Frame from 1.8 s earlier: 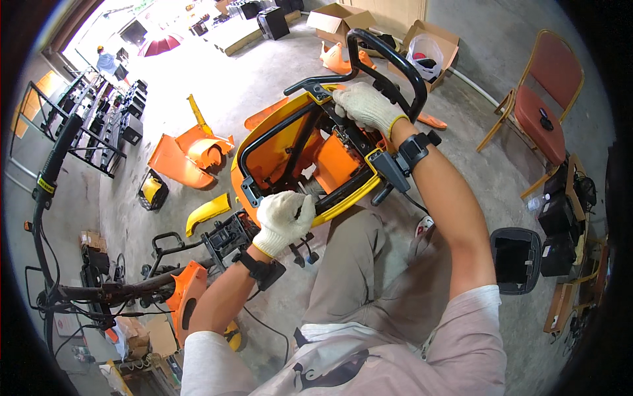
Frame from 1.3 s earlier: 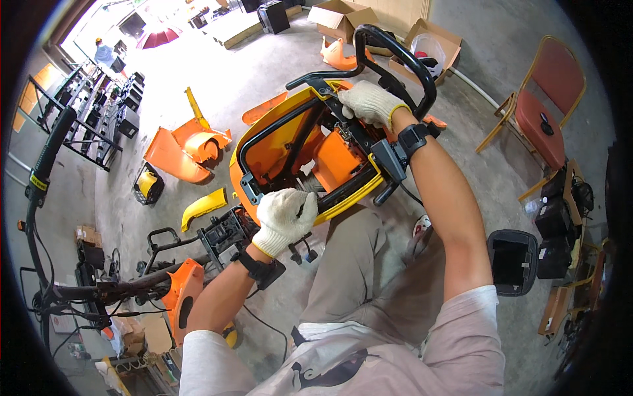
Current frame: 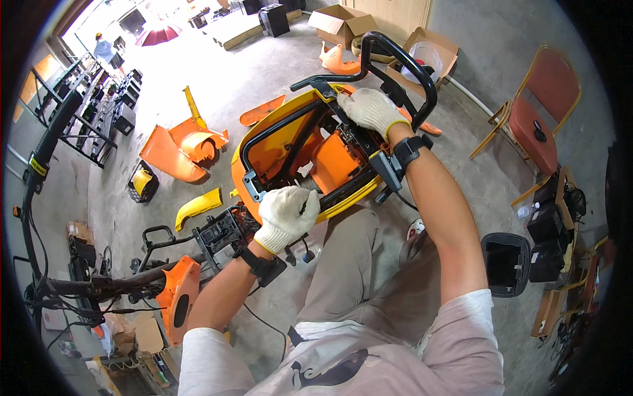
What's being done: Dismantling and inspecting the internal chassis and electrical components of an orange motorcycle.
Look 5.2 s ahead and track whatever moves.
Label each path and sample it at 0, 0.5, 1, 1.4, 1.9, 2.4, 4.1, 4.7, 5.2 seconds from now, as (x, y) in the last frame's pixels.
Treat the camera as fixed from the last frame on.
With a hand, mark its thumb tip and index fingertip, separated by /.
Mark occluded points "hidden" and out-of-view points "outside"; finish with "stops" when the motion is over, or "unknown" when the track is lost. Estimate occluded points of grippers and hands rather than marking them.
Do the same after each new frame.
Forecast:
left hand: (315, 195)/(306, 205) (316, 195)/(307, 206) (315, 194)/(306, 204) (313, 190)/(305, 201) (314, 190)/(305, 202) (312, 185)/(304, 198) (312, 184)/(302, 192) (311, 186)/(302, 199) (315, 184)/(305, 195)
right hand: (336, 95)/(355, 104) (336, 104)/(357, 111) (346, 116)/(354, 108) (346, 114)/(353, 106) (341, 115)/(351, 107) (333, 115)/(355, 107) (335, 112)/(350, 110) (334, 122)/(346, 128) (360, 130)/(363, 142)

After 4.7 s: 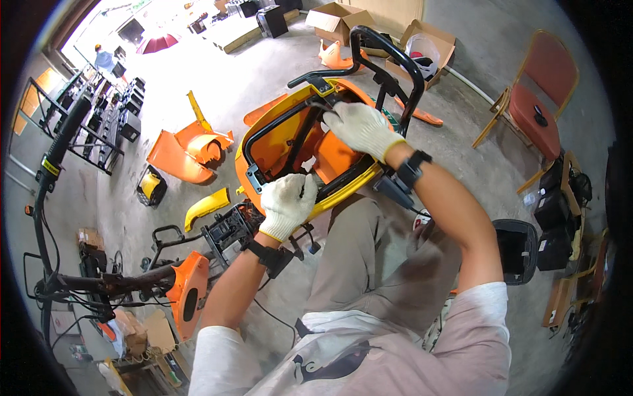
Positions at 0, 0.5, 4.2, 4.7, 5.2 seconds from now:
dark metal driver bit: (302, 191) hidden (393, 239) stops
left hand: (311, 177)/(303, 190) (315, 175)/(306, 186) (382, 234)/(383, 243) stops
right hand: (330, 114)/(343, 120) (355, 120)/(360, 132) (521, 376)/(545, 353) unknown

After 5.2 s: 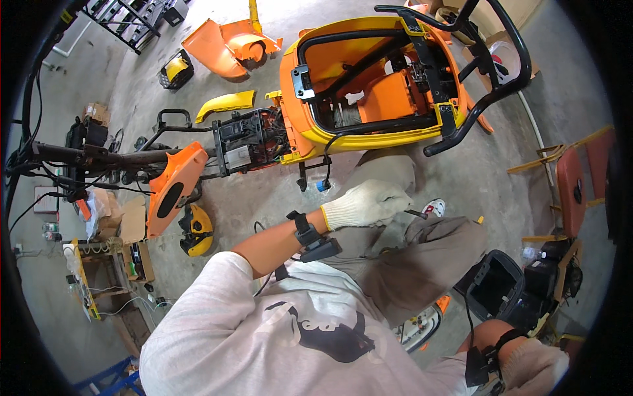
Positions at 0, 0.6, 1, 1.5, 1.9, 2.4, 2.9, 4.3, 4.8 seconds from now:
dark metal driver bit: (416, 213) (417, 213) (417, 213) (411, 238) (435, 276) (390, 337) hidden hidden hidden
left hand: (410, 202)/(405, 208) (409, 202)/(407, 208) (407, 203)/(406, 208) (410, 223)/(407, 220) (456, 259)/(455, 249) (424, 202)/(430, 198) (431, 184)/(433, 177) (392, 137)/(399, 119) (388, 149)/(357, 133)

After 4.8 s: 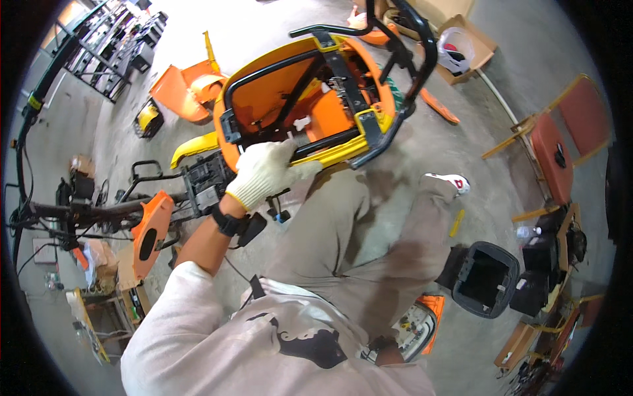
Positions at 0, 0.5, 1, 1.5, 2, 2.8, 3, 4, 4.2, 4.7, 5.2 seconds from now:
left hand: (319, 170)/(291, 160) (317, 170)/(294, 153) (303, 162)/(290, 146) (296, 142)/(280, 140) (293, 139)/(276, 139) (289, 134)/(273, 136) (287, 132)/(272, 129) (294, 133)/(276, 135) (296, 135)/(275, 138) (303, 154)/(284, 142) (321, 165)/(302, 145)
right hand: (384, 306)/(380, 308) (385, 308)/(382, 310) (370, 326)/(370, 326) (368, 337)/(362, 337) (379, 338)/(372, 337) (402, 328)/(398, 332) (402, 318)/(399, 331) (409, 335)/(409, 331) (431, 323)/(430, 310) (435, 303)/(443, 278) (393, 224)/(380, 222)

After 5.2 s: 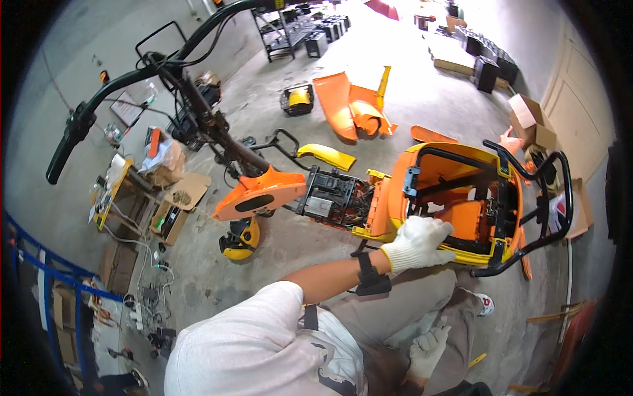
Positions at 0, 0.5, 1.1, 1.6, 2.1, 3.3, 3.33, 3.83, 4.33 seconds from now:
left hand: (450, 257)/(446, 233) (449, 258)/(448, 234) (450, 256)/(447, 233) (449, 257)/(448, 235) (440, 276)/(450, 259) (414, 327)/(421, 318) (413, 328)/(421, 319) (412, 327)/(421, 322) (442, 260)/(439, 259)
right hand: (448, 330)/(443, 322) (437, 329)/(435, 324) (422, 332)/(417, 329) (437, 329)/(431, 325) (447, 323)/(438, 319) (409, 324)/(401, 318) (411, 323)/(402, 317) (425, 323)/(408, 330) (500, 275)/(483, 272)

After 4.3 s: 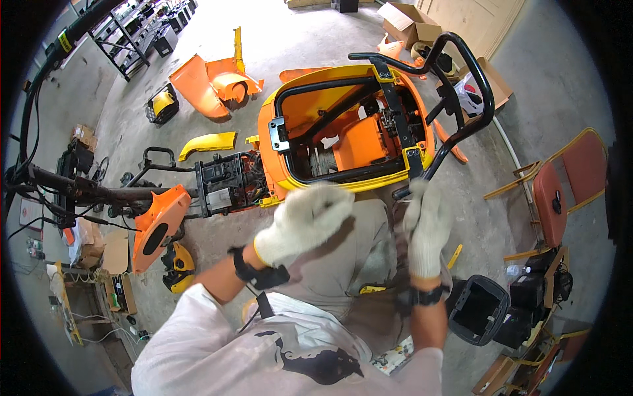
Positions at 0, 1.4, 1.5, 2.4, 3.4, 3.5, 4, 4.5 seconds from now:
left hand: (351, 202)/(348, 201) (374, 114)/(374, 118) stops
right hand: (429, 185)/(408, 188) (420, 126)/(414, 128) (420, 126)/(414, 128) (416, 128)/(412, 130) (417, 128)/(411, 131) (417, 128)/(410, 132) (414, 129)/(409, 131) (412, 131)/(408, 132)

